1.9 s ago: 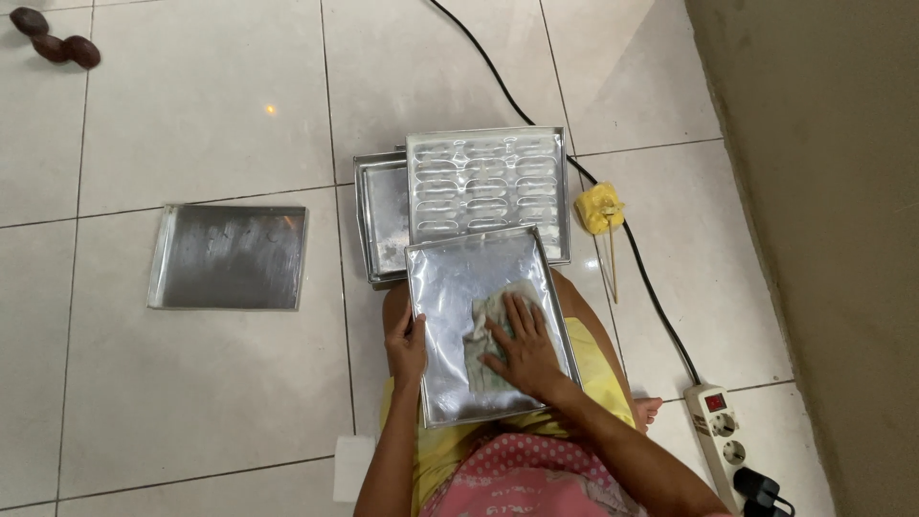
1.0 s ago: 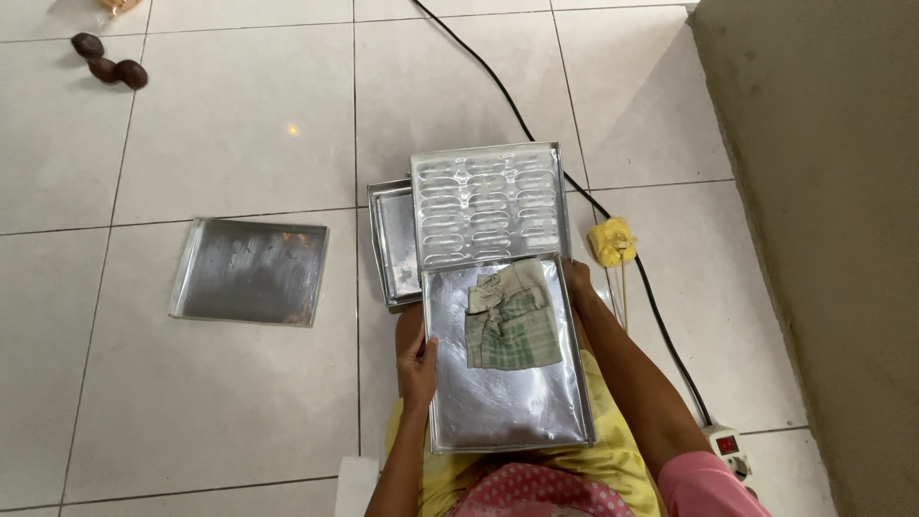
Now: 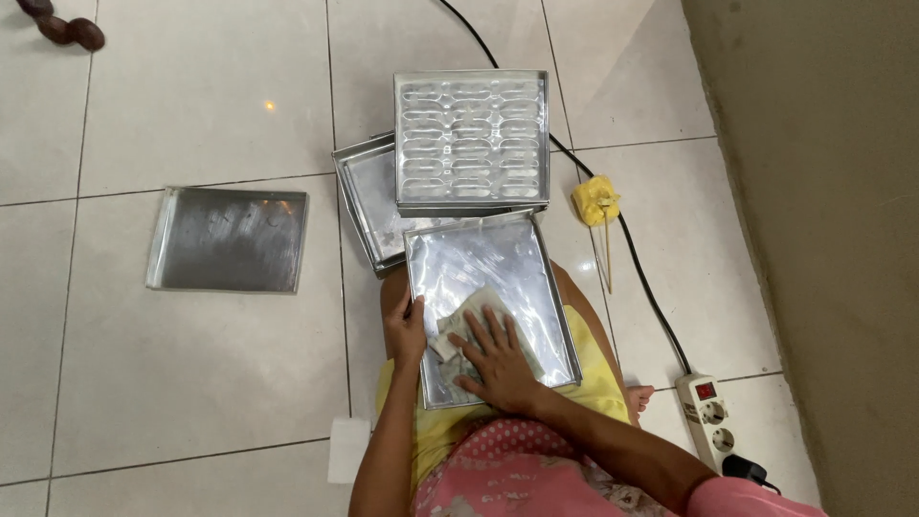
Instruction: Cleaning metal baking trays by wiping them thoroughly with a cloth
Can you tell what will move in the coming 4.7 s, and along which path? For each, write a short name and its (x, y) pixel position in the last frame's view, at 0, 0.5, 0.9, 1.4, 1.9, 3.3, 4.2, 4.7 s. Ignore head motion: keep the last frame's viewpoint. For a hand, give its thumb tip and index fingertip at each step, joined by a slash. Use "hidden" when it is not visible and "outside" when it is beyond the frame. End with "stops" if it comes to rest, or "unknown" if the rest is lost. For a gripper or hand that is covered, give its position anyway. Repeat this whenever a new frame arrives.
shiny flat metal baking tray: (485, 309) (488, 316) (506, 319) (506, 319) (503, 315) (501, 321) (508, 314) (506, 324)
pale green checked cloth: (484, 339) (491, 299) (516, 282) (474, 322) (480, 339) (484, 261) (471, 358) (471, 283)
left hand: (422, 298)/(409, 285) (423, 297)/(414, 284) (444, 293)/(437, 279) (434, 296)/(436, 288) (428, 295)/(433, 292) (433, 297)/(430, 286) (431, 298)/(430, 293) (437, 309)/(428, 293)
right hand: (455, 376)/(449, 334) (465, 315)/(466, 284) (491, 290)/(499, 257) (445, 347)/(446, 320) (455, 359)/(450, 342) (468, 292)/(453, 266) (446, 372)/(444, 333) (448, 287)/(451, 254)

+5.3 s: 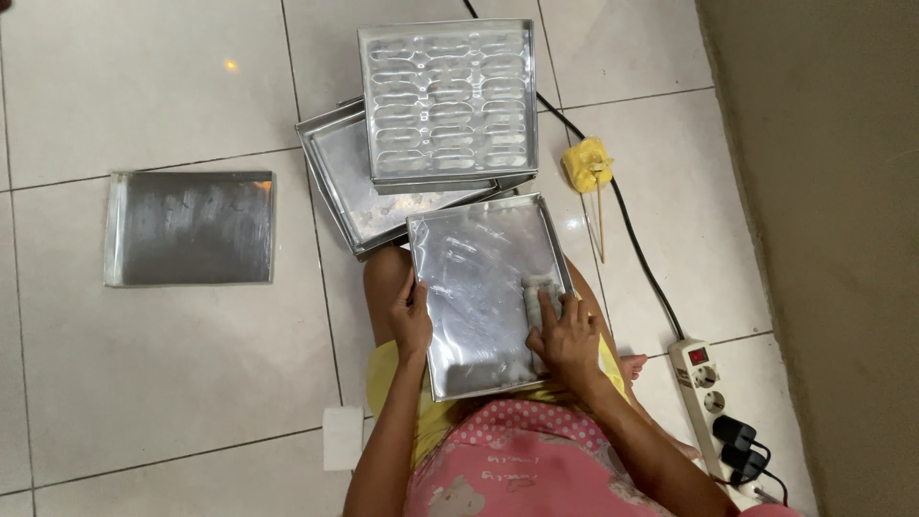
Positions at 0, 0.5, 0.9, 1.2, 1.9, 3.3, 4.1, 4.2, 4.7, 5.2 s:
shiny flat metal baking tray: (490, 297) (496, 287) (485, 286) (494, 269) (483, 272) (488, 314) (484, 310) (484, 307) (470, 294) (469, 290)
pale green checked cloth: (547, 319) (461, 289) (504, 271) (446, 272) (443, 263) (437, 257) (488, 259) (522, 247) (480, 293) (425, 326)
left hand: (425, 285)/(412, 269) (426, 281)/(410, 260) (432, 278)/(417, 263) (437, 249)/(428, 234) (429, 273)/(392, 252) (417, 286)/(383, 220) (390, 273)/(367, 245) (394, 273)/(370, 245) (376, 265)/(354, 238) (379, 261)/(350, 231)
right hand: (536, 331)/(543, 292) (447, 299)/(448, 263) (495, 276)/(499, 243) (436, 295)/(434, 258) (434, 286)/(420, 247) (426, 267)/(411, 245) (466, 259)/(461, 234) (499, 245)/(499, 222) (462, 292)/(457, 262) (409, 353)/(393, 313)

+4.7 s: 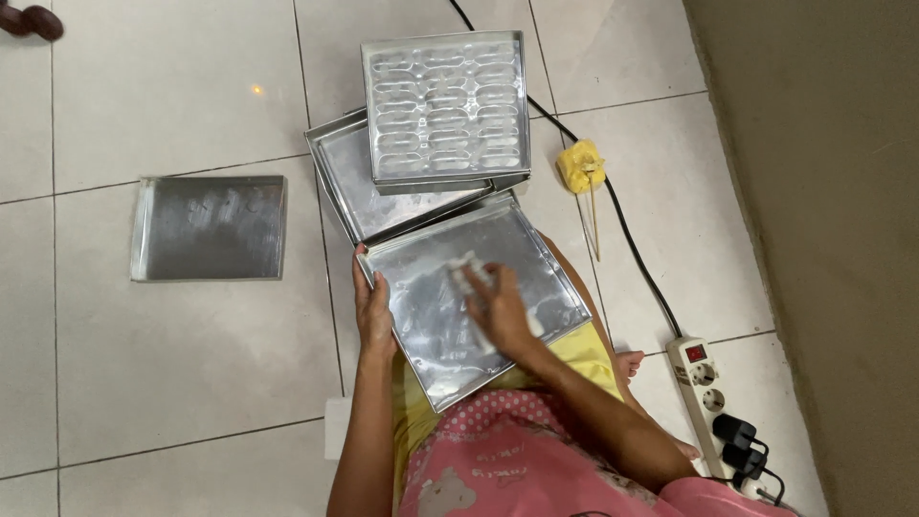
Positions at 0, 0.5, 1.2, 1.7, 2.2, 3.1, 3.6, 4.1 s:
shiny flat metal baking tray: (475, 299) (474, 295) (483, 282) (487, 293) (496, 310) (503, 322) (529, 319) (562, 309)
pale green checked cloth: (485, 299) (431, 331) (446, 319) (454, 302) (520, 274) (476, 304) (527, 263) (506, 268)
left hand: (383, 271)/(362, 245) (386, 267)/(358, 239) (403, 262)/(374, 249) (409, 271)/(379, 253) (410, 294)/(389, 282) (412, 330)/(389, 318) (405, 277)/(434, 274) (486, 310)/(475, 278)
right hand: (468, 298)/(463, 268) (416, 357)/(400, 318) (439, 345)/(419, 307) (441, 328)/(425, 288) (494, 267)/(497, 240) (449, 310)/(444, 283) (502, 267)/(493, 243) (479, 255)/(478, 240)

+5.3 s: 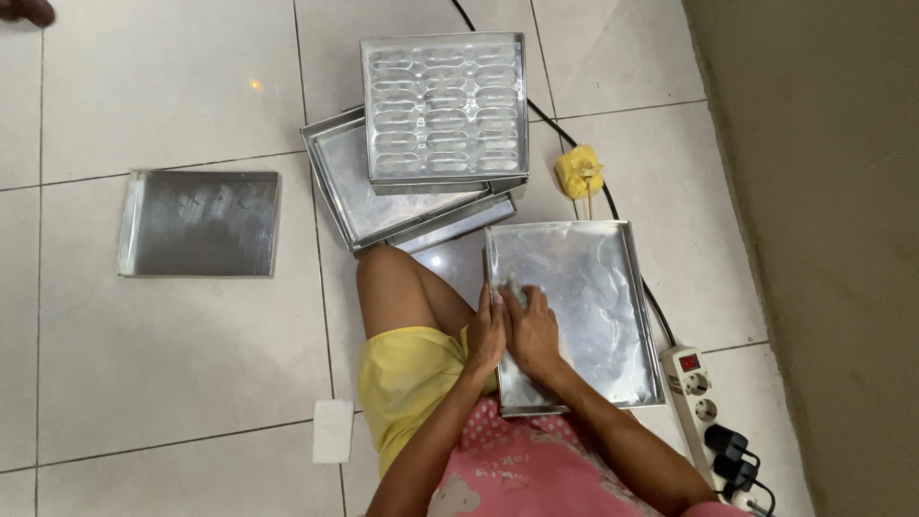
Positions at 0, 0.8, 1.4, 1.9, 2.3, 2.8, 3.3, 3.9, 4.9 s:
shiny flat metal baking tray: (572, 317) (530, 314) (522, 319) (508, 312) (505, 316) (499, 321) (510, 320) (514, 317) (519, 318)
pale green checked cloth: (523, 316) (529, 259) (553, 270) (509, 315) (521, 296) (538, 262) (528, 317) (506, 310) (474, 325)
left hand: (498, 298)/(487, 279) (478, 315)/(452, 285) (463, 315)/(446, 286) (443, 319)/(423, 292) (442, 323)/(421, 293) (441, 320)/(422, 291) (448, 316)/(431, 291) (445, 308)/(431, 290) (443, 306)/(437, 291)
right hand: (503, 312)/(499, 291) (509, 251)/(509, 232) (537, 262)/(533, 242) (494, 317)/(481, 294) (505, 301)/(503, 271) (524, 252)/(533, 230) (509, 311)/(499, 285) (489, 312)/(473, 285) (462, 335)/(444, 307)

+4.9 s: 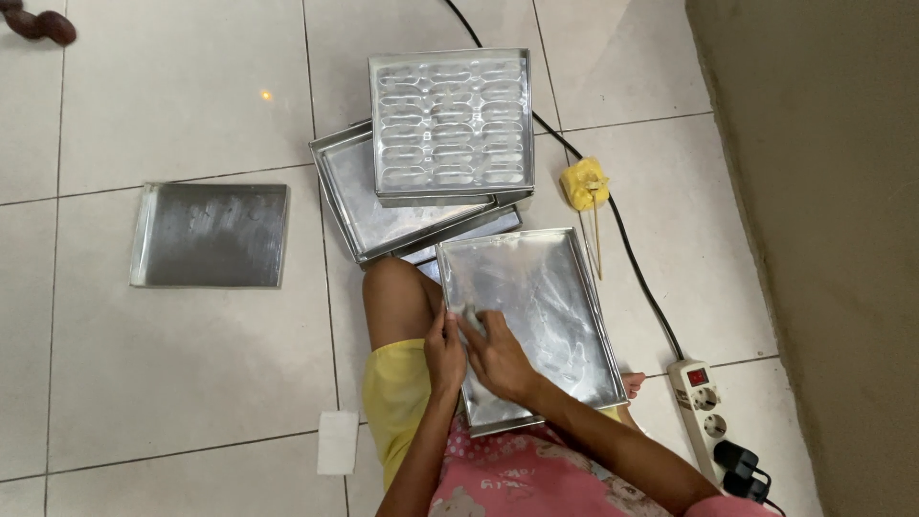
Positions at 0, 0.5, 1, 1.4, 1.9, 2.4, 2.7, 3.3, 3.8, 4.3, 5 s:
shiny flat metal baking tray: (528, 327) (534, 334) (533, 332) (529, 330) (503, 330) (499, 328) (509, 325) (513, 326) (516, 327) (519, 327) (536, 335)
pale green checked cloth: (484, 335) (481, 291) (493, 285) (515, 368) (521, 338) (534, 269) (531, 344) (507, 342) (497, 336) (531, 296) (511, 341)
left hand: (452, 315)/(447, 301) (460, 320)/(453, 302) (470, 332)/(447, 303) (463, 331)/(443, 301) (442, 329)/(422, 302) (441, 326)/(419, 300) (446, 328)/(426, 300) (450, 322)/(431, 294) (444, 309)/(434, 292) (445, 306)/(436, 288) (442, 296)/(423, 295)
right hand: (472, 345)/(454, 317) (464, 291)/(455, 269) (481, 281)/(471, 261) (502, 368)/(480, 346) (503, 353)/(500, 319) (517, 272)/(519, 241) (513, 360)/(497, 330) (486, 366)/(468, 340) (469, 360)/(451, 332) (501, 301)/(496, 270) (487, 366)/(464, 345)

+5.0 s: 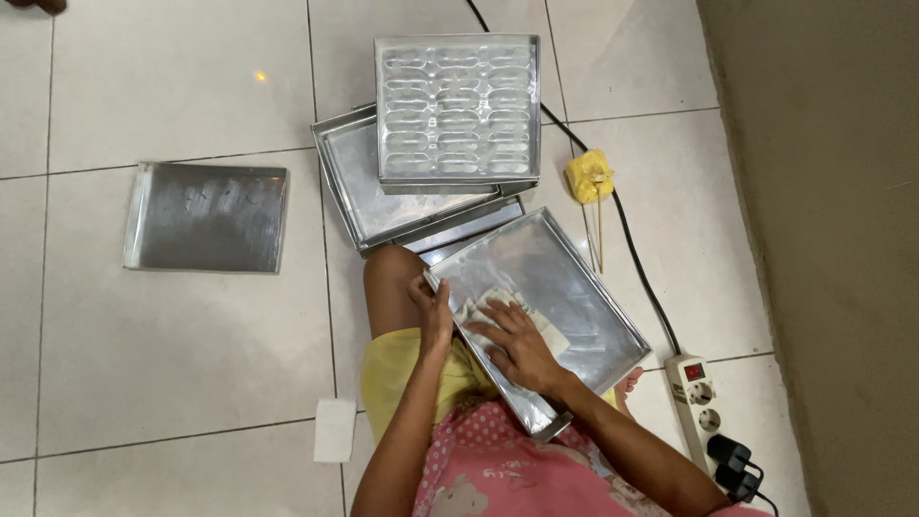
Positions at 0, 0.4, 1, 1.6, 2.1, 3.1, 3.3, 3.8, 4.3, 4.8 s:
shiny flat metal baking tray: (536, 319) (562, 295) (575, 308) (557, 308) (546, 303) (555, 299) (560, 296) (551, 304) (546, 307) (532, 306)
pale green checked cloth: (511, 325) (526, 288) (523, 272) (565, 263) (536, 281) (501, 302) (511, 313) (511, 329) (529, 310) (556, 256)
left hand: (442, 279)/(422, 277) (452, 308)/(448, 304) (494, 319)/(485, 298) (490, 316)/(491, 322) (467, 345)/(446, 318) (481, 329)/(479, 307) (491, 331)/(479, 304) (487, 324)/(469, 296) (479, 330)/(464, 292) (470, 332)/(457, 295)
right hand: (487, 349)/(464, 327) (499, 295)/(482, 270) (495, 271)/(483, 247) (542, 261)/(534, 238) (507, 282)/(491, 262) (488, 317)/(483, 298) (499, 320)/(494, 304) (502, 339)/(491, 312) (509, 308)/(506, 281) (539, 251)/(540, 230)

